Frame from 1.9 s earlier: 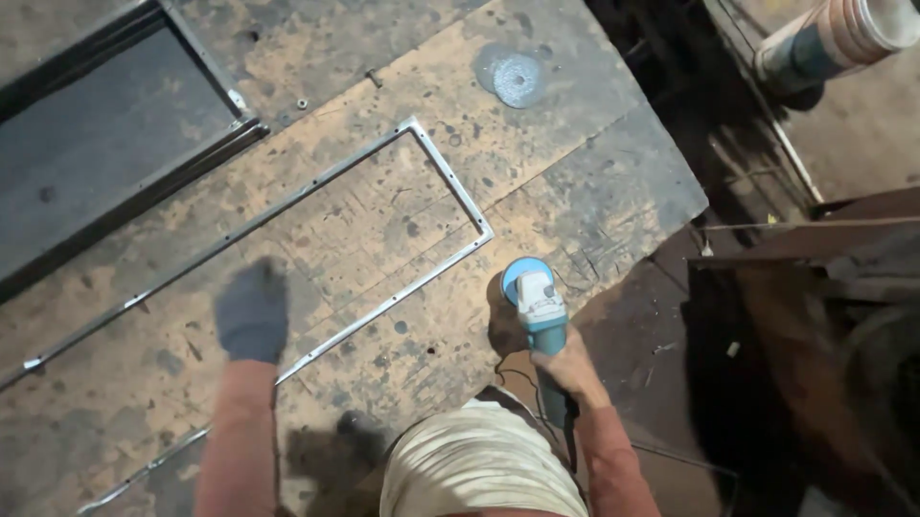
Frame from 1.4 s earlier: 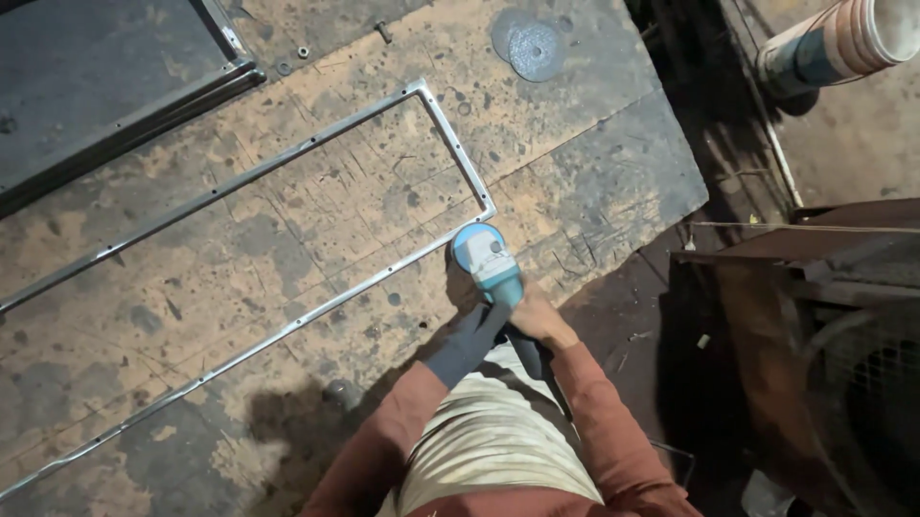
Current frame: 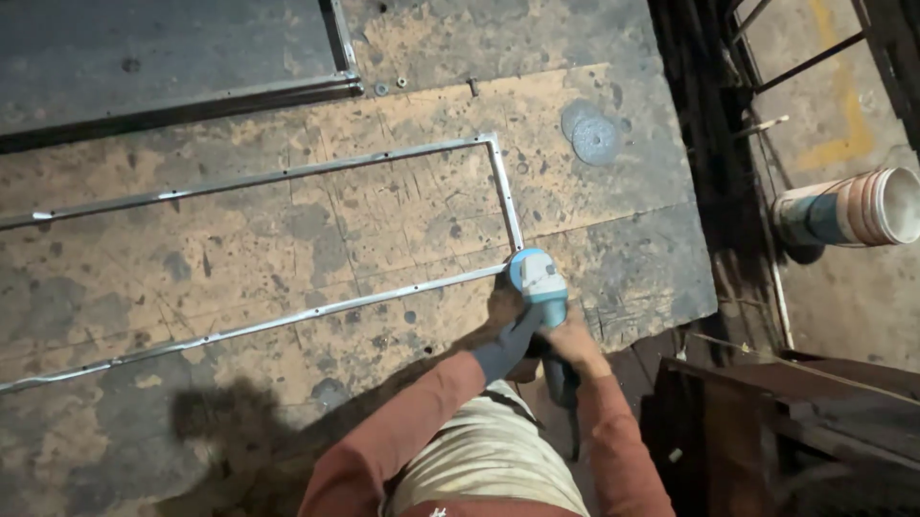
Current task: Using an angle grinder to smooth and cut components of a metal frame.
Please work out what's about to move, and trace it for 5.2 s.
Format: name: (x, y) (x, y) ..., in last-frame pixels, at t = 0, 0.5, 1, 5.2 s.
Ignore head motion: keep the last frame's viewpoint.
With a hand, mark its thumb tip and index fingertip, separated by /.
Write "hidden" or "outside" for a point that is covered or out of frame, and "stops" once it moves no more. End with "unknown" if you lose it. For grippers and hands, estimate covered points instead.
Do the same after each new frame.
blue angle grinder: (545, 302) (539, 277) (548, 271) hidden
long rectangular metal frame: (252, 256) (252, 256) (247, 253) (209, 260)
left hand: (540, 297)/(535, 278) (472, 270)/(482, 276) (246, 182)/(229, 177) (208, 189)/(172, 180)
right hand: (539, 323)/(550, 300) (532, 301)/(552, 259) (542, 301)/(558, 269) unknown

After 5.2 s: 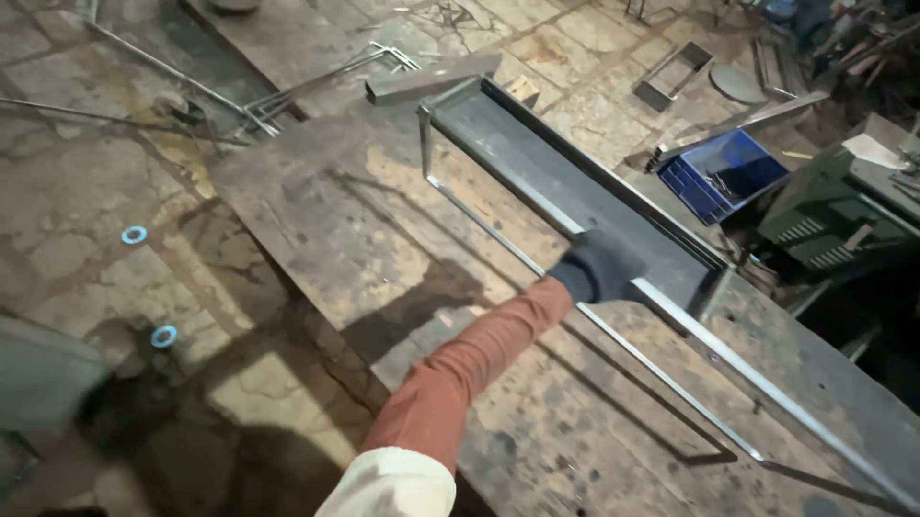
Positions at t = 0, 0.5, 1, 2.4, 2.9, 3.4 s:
long rectangular metal frame: (618, 309) (510, 220) (321, 191) hidden hidden hidden
left hand: (636, 291)/(627, 272) (574, 191)/(540, 182) (319, 186)/(295, 208) unknown

